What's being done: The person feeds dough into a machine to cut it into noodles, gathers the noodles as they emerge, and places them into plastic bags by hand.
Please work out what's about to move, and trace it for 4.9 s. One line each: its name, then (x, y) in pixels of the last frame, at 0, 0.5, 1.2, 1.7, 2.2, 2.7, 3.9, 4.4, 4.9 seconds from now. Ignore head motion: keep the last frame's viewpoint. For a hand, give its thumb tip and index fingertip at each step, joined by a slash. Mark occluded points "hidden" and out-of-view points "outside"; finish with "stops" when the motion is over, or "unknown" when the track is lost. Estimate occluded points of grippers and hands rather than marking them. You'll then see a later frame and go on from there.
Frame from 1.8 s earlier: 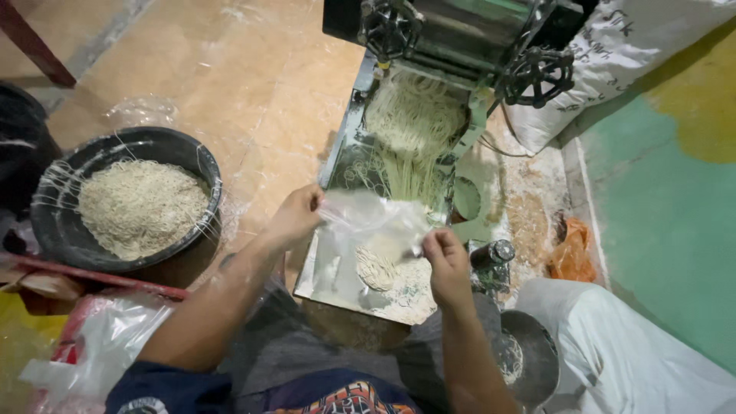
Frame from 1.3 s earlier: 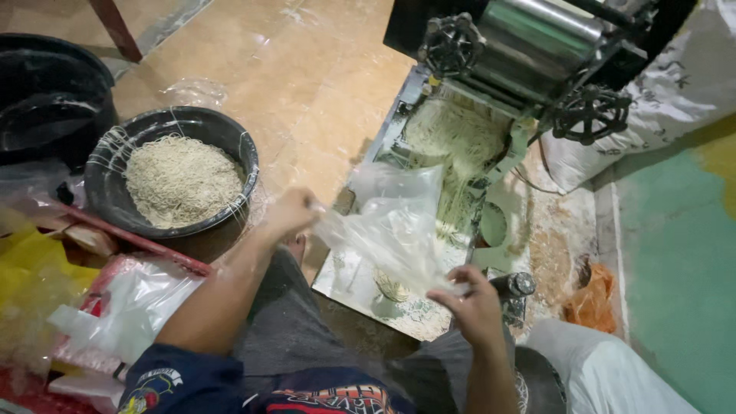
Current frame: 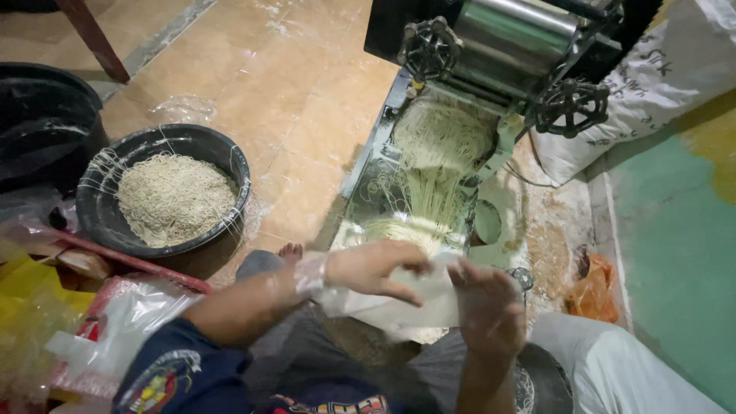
clear plastic bag: (397, 301) (420, 337) (381, 315) (394, 303) (374, 290) (399, 291) (402, 304) (398, 306) (391, 314)
bunch of fresh-cut noodles: (408, 233) (408, 233) (415, 244) (419, 228) (393, 238) (412, 225) (399, 239) (412, 262) (387, 239)
left hand: (419, 319)/(430, 283) (470, 302)/(472, 298) (404, 250)/(386, 223) (412, 243)/(393, 226) (358, 269)/(370, 249) (404, 208)/(432, 222) (378, 197)/(395, 207) (384, 289)/(387, 287) (362, 200)/(390, 214)
right hand: (512, 315)/(491, 309) (488, 276)/(518, 241) (419, 270)/(443, 275) (437, 248)/(428, 256) (431, 229)/(423, 230) (401, 259)/(415, 239) (416, 298)/(422, 296) (477, 244)/(458, 244) (408, 297)/(409, 289)

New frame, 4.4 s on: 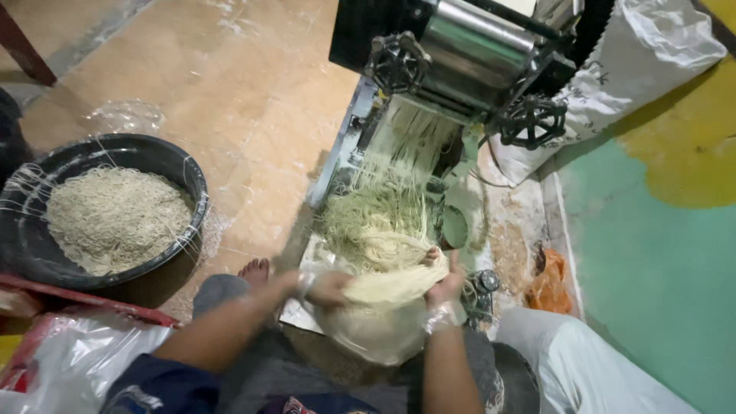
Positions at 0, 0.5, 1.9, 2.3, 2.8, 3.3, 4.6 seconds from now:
clear plastic bag: (377, 324) (371, 335) (382, 320) (395, 290) (368, 302) (368, 314) (370, 331)
bunch of fresh-cut noodles: (391, 282) (365, 260) (386, 299) (387, 264) (372, 275) (374, 295) (375, 303)
left hand: (363, 310)/(365, 306) (336, 218)/(365, 231) (384, 285)/(376, 287) (395, 239)/(386, 237) (383, 244)/(368, 220) (389, 260)/(363, 259) (374, 319)/(365, 294)
right hand: (451, 256)/(433, 257) (388, 315)/(388, 306) (410, 331)/(406, 313) (487, 268)/(463, 240) (385, 248)/(407, 241) (381, 266)/(392, 272) (376, 296)/(385, 306)

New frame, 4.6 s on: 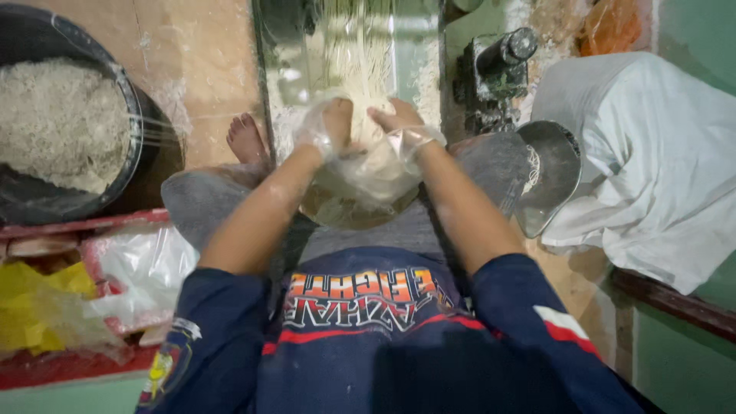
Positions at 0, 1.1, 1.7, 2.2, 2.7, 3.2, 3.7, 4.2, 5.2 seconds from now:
clear plastic bag: (368, 163) (371, 139) (356, 146) (372, 159) (398, 172) (382, 148) (373, 153) (375, 148) (368, 142)
bunch of fresh-cut noodles: (366, 127) (362, 98) (355, 105) (357, 99) (412, 56) (379, 66) (366, 87) (343, 118) (319, 84)
left hand: (367, 150)/(347, 123) (327, 142)/(327, 129) (327, 100)/(308, 72) (305, 41)/(324, 43) (406, 114)/(404, 121) (346, 96)/(375, 90) outside/(344, 4) (329, 83)/(307, 89) outside
right hand: (361, 122)/(381, 124) (400, 130)/(395, 84) (376, 108)/(378, 94) (406, 163)/(405, 156) (418, 43)/(390, 61) (365, 84)/(357, 93) (426, 164)/(431, 145) (451, 138)/(403, 109) (531, 165)/(415, 80)

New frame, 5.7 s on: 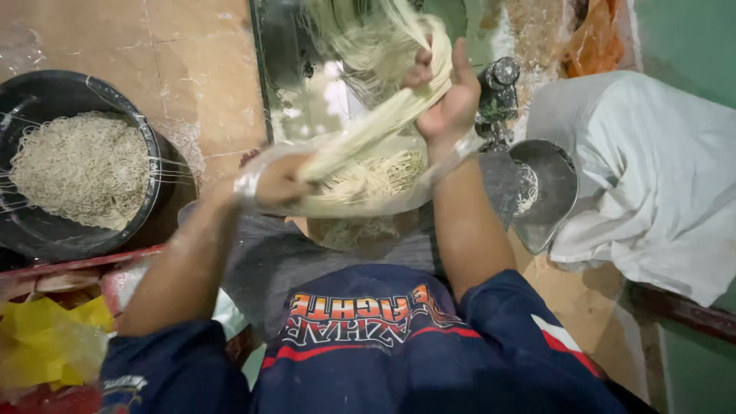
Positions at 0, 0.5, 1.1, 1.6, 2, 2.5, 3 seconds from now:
clear plastic bag: (366, 184) (379, 192) (360, 170) (363, 163) (364, 174) (422, 177) (496, 245)
bunch of fresh-cut noodles: (368, 136) (326, 108) (351, 159) (348, 152) (356, 165) (422, 177) (485, 225)
left hand: (317, 191)/(316, 186) (257, 71)/(342, 65) (325, 145)/(319, 149) (307, 132)/(309, 135) (322, 182)/(310, 170) (341, 152)/(363, 121) (439, 220)/(465, 212)
right hand: (457, 52)/(426, 42) (330, 170)/(331, 186) (397, 173)/(395, 152) (397, 141)/(382, 127) (400, 147)/(390, 140) (471, 204)/(466, 197) (502, 250)/(505, 265)

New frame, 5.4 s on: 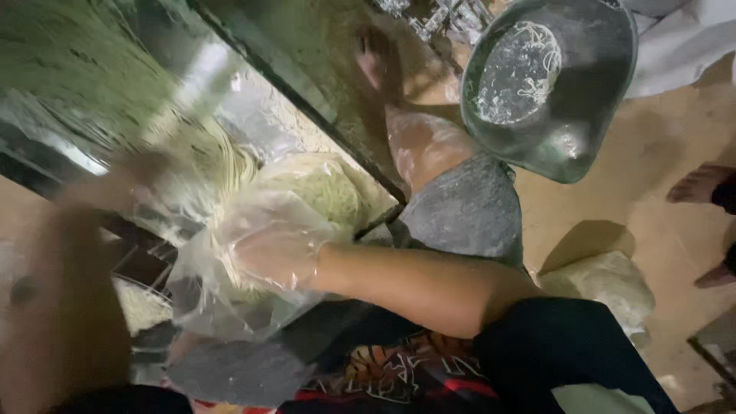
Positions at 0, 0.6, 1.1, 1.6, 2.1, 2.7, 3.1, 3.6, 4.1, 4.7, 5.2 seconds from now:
clear plastic bag: (270, 247) (300, 225) (299, 217) (287, 258) (263, 286) outside (276, 304) (268, 391) outside (263, 388) (249, 385)
bunch of fresh-cut noodles: (270, 213) (298, 206) (294, 203) (280, 260) (245, 282) outside (221, 218) (138, 383) outside (171, 367) (134, 369)
left hand: (208, 224)/(224, 200) outside outside outside (168, 309)/(173, 295) outside (239, 251)/(186, 218) outside/(190, 386) outside (233, 413)/(243, 398) (114, 361)/(146, 347)
right hand: (257, 267)/(259, 275) (255, 239)/(286, 243) (275, 253)/(271, 256) (254, 276)/(242, 243) (233, 269)/(222, 246) outside/(114, 361) (176, 404)/(157, 352) (106, 334)/(105, 328) outside/(177, 406) (180, 337)/(211, 324) (165, 404)/(189, 391)

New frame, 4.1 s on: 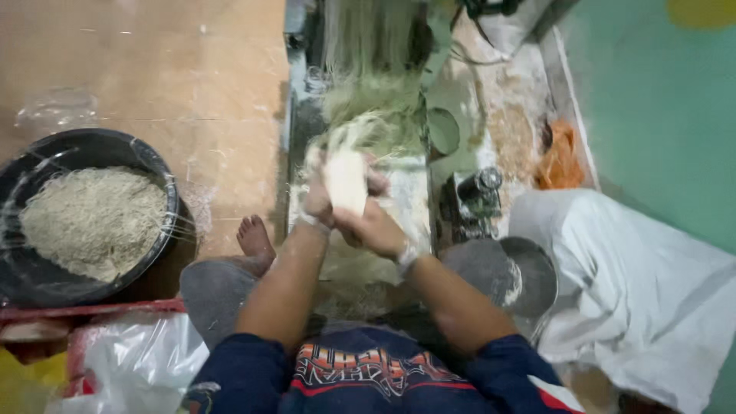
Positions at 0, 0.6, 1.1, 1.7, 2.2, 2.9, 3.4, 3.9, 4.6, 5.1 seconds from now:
clear plastic bag: (359, 253) (371, 253) (357, 250) (360, 241) (364, 230) (350, 249) (361, 233) (359, 237) (362, 241) (356, 244)
bunch of fresh-cut noodles: (346, 182) (382, 190) (352, 180) (350, 218) (350, 201) (371, 174) (363, 172) (352, 217) (353, 223) (342, 221)
left hand: (349, 179)/(351, 192) (393, 225)/(389, 231) (336, 174)/(351, 184) (328, 231)/(317, 220) (347, 186)/(343, 190) (333, 229)/(330, 204) (345, 99)/(355, 104) (332, 213)/(314, 211) (336, 214)/(330, 215) (357, 199)/(350, 211)
right hand: (340, 218)/(343, 211) (403, 183)/(380, 205) (336, 207)/(347, 215) (389, 234)/(379, 221) (404, 192)/(379, 191) (376, 165)/(366, 170) (385, 239)/(388, 227) (395, 238)/(390, 221) (379, 242)/(378, 219) (341, 232)/(355, 204)

